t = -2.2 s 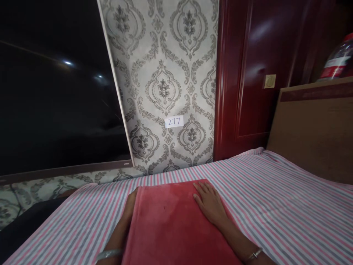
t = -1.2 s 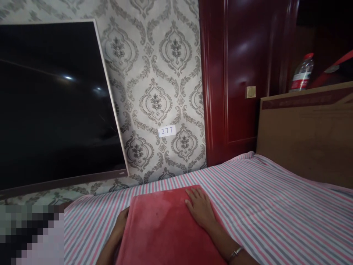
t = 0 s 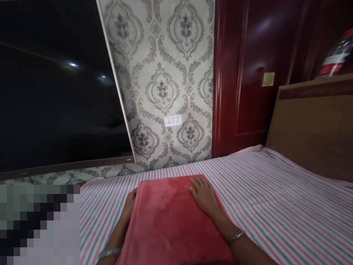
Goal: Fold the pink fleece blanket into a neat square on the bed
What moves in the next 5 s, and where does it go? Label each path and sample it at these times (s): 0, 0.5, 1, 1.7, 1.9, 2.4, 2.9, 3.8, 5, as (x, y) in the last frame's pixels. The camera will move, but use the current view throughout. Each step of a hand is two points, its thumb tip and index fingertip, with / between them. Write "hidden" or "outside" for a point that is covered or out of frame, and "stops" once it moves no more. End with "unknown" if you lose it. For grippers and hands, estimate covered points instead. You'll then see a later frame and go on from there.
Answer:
pink fleece blanket: (175, 221) (175, 221) (175, 221) (175, 221) (175, 221) (175, 221) (175, 221) (175, 221) (183, 215)
right hand: (192, 187)/(191, 179) (193, 188)/(193, 180) (194, 188)/(194, 179) (207, 214)/(203, 198) (207, 212)/(203, 197) outside/(201, 231) outside/(203, 233) (220, 260)/(209, 230) (245, 238)/(224, 216)

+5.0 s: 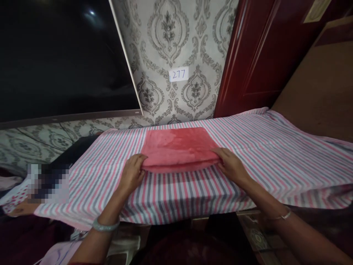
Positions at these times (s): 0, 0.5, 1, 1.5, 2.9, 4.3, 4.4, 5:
pink fleece blanket: (178, 149) (188, 162) (183, 169) (181, 164) (182, 159) stops
left hand: (141, 169)/(147, 158) (129, 114)/(129, 109) (154, 136)/(152, 140) (156, 138)/(151, 139) (162, 141)/(159, 138) (178, 173)/(174, 158) (173, 173)/(167, 158) (158, 175)/(155, 161)
right hand: (219, 161)/(208, 149) (227, 103)/(228, 94) (203, 133)/(203, 139) (202, 134)/(202, 133) (192, 138)/(193, 135) (193, 165)/(191, 153) (199, 165)/(198, 153) (207, 163)/(204, 153)

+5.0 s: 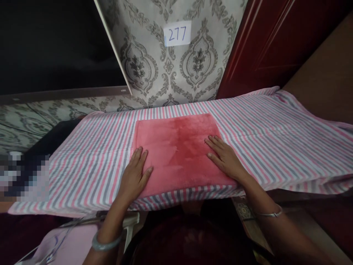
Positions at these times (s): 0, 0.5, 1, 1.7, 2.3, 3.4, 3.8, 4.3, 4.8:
left hand: (151, 167)/(148, 152) (162, 165)/(155, 148) unknown
right hand: (207, 153)/(204, 141) (181, 150)/(177, 146) (187, 143)/(184, 146) (230, 179)/(229, 158) (223, 168)/(218, 151) (208, 121)/(206, 120) (185, 116)/(186, 110) (185, 124)/(185, 120) (193, 125)/(193, 119)

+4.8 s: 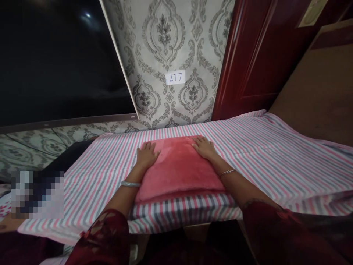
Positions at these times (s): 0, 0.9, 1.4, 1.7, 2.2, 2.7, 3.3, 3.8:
pink fleece blanket: (177, 166) (177, 166) (177, 166) (177, 166) (177, 166) (176, 166) (171, 150) (174, 167)
left hand: (159, 151)/(156, 144) (178, 180)/(178, 165) (151, 180)/(153, 168) (147, 179)/(148, 167) (143, 173)/(135, 164) unknown
right hand: (192, 144)/(192, 139) (188, 170)/(186, 160) (199, 173)/(197, 162) (206, 172)/(206, 161) (216, 164)/(218, 157) (213, 165)/(213, 155) (211, 130)/(207, 119) (209, 152)/(207, 144)

